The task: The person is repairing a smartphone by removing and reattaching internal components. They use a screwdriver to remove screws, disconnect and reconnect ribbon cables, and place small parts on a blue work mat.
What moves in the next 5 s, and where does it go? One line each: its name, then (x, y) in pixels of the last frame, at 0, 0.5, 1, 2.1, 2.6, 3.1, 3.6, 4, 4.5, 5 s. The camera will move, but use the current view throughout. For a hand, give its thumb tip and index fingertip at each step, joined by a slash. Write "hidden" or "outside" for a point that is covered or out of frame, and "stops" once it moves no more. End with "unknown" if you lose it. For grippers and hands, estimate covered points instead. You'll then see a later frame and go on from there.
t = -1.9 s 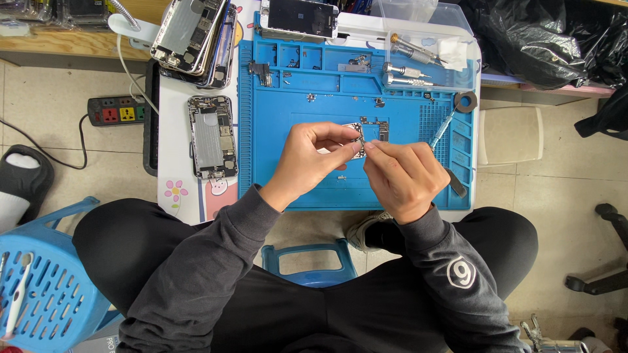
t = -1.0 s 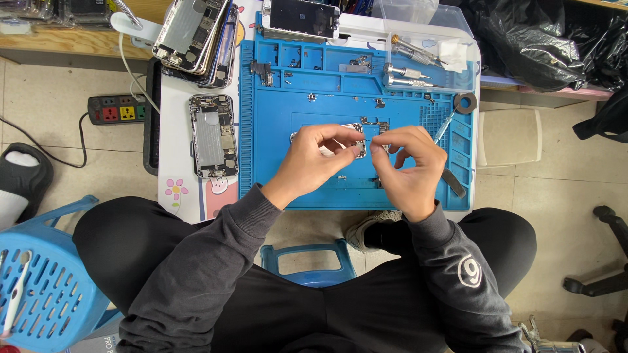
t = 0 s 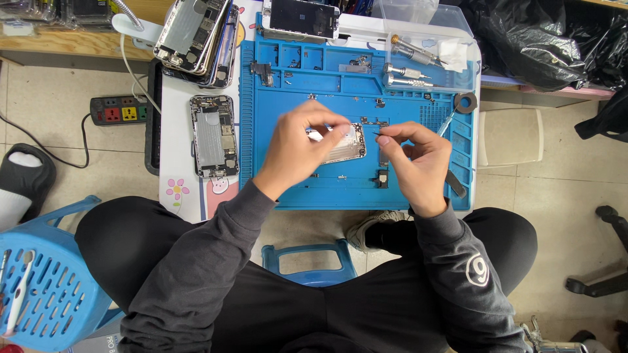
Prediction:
small metal phone component: (350, 125) hidden hidden hidden hidden hidden (296, 81) stops
left hand: (345, 129)/(349, 121) (291, 75)/(286, 74) (285, 74)/(292, 81) (298, 83)/(298, 78) (297, 84)/(297, 77) (300, 81)/(298, 74) (319, 106)/(322, 106) (333, 158)/(337, 138) (334, 160)/(346, 135) (335, 162)/(347, 140)

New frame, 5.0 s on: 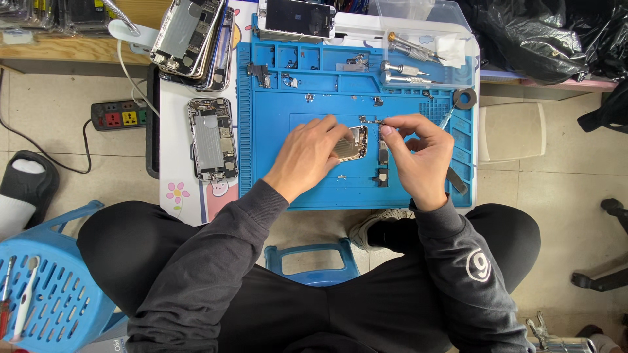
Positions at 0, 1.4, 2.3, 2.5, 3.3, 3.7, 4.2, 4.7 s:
blue precision screwdriver: (444, 122) (444, 122) (440, 127) (442, 128) (420, 115) (393, 143) (370, 146) (365, 145)
left hand: (334, 162)/(346, 139) (334, 154)/(343, 138) (335, 157)/(346, 139) (333, 154)/(349, 139) (341, 151)/(350, 136) (339, 147)/(348, 134) (338, 141)/(346, 135) (338, 141)/(345, 137)
right hand: (385, 126)/(385, 121) (482, 115)/(476, 114) (447, 128)/(451, 137) (447, 134)/(449, 143) (426, 103)/(423, 109) (397, 131)/(401, 140) (369, 148)/(376, 148) (364, 140)/(369, 143)

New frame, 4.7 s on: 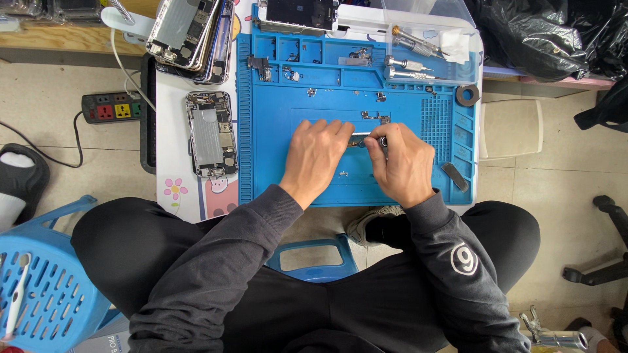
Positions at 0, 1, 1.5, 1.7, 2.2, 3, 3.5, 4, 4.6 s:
blue precision screwdriver: (376, 142) (374, 141) (374, 141) (375, 141) (375, 138) (361, 131) stops
right hand: (367, 137)/(372, 139) (364, 134)/(372, 140) (366, 132)/(374, 139) (366, 132)/(375, 138) (366, 129)/(373, 135) (362, 120)/(359, 118) (364, 120)/(365, 117) (363, 126)/(360, 121) (366, 125)/(367, 123)

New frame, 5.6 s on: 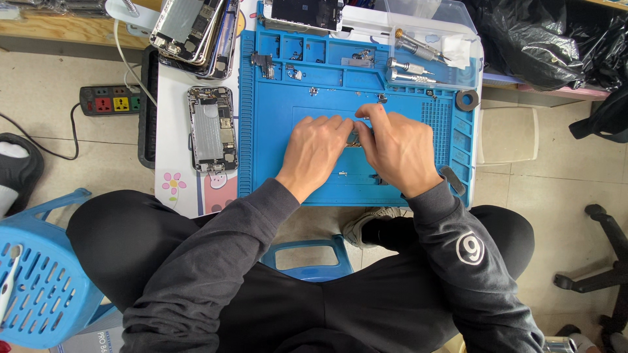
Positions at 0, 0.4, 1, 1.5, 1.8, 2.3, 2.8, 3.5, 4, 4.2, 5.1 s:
blue precision screwdriver: (362, 132) (365, 132) (367, 133) (371, 136) (373, 136) (407, 122) (399, 114) (398, 115) (377, 135) (375, 140) (368, 145)
left hand: (340, 137)/(347, 129) (342, 139)/(348, 129) (341, 139)/(347, 129) (341, 138)/(348, 128) (342, 139)/(349, 128) (345, 147)/(351, 134) (355, 130)/(357, 122) (352, 129)/(358, 125) (332, 138)/(348, 127) (330, 139)/(344, 127) (331, 152)/(343, 126)
right hand: (362, 121)/(362, 115) (366, 123)/(362, 115) (366, 123)/(366, 117) (368, 127)/(366, 122) (369, 128)/(368, 122) (410, 110)/(416, 107) (410, 100)/(412, 98) (406, 101)/(407, 98) (374, 125)/(370, 134) (369, 130)/(369, 142) (364, 134)/(363, 148)

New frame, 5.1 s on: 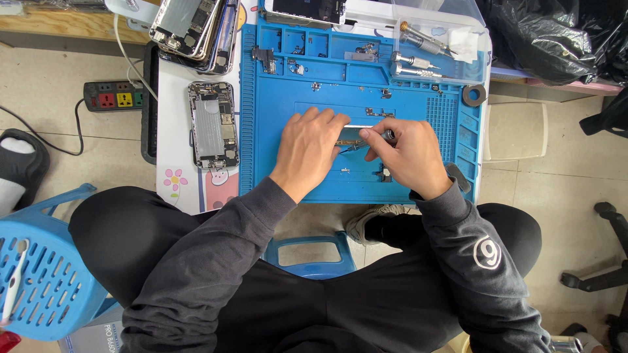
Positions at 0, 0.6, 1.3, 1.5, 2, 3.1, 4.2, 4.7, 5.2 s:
right hand: (366, 130)/(365, 143) (366, 130)/(367, 145) (368, 130)/(367, 146) (367, 130)/(367, 145) (368, 131)/(367, 144) (364, 145)/(365, 144) (364, 145)/(365, 146) (371, 140)/(372, 140) (371, 140)/(371, 140)

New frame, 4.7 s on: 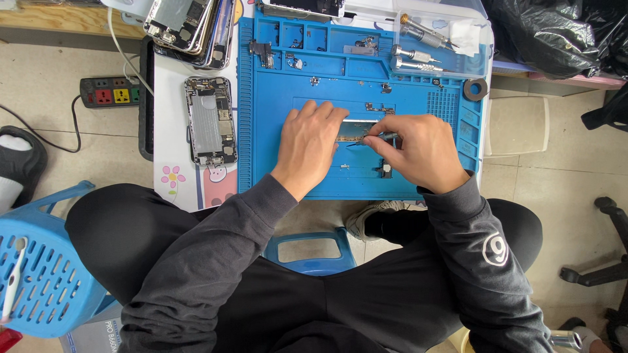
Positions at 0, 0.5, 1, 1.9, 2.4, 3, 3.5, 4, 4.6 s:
blue precision screwdriver: (377, 138) (377, 139) (378, 137) (379, 135) (381, 132) (374, 127) (371, 128) (370, 128) (353, 119)
left hand: (334, 142)/(344, 115) (336, 145)/(344, 116) (335, 149)/(344, 116) (340, 146)/(344, 116) (333, 139)/(344, 118) (332, 125)/(342, 118) stops
right hand: (371, 136)/(372, 137) (371, 136)/(372, 136) (373, 135)/(373, 135) (374, 135)/(375, 135) (374, 132)/(373, 130) (364, 123)/(370, 125) (360, 124)/(367, 126) (360, 124)/(366, 126) (353, 110)/(352, 107)

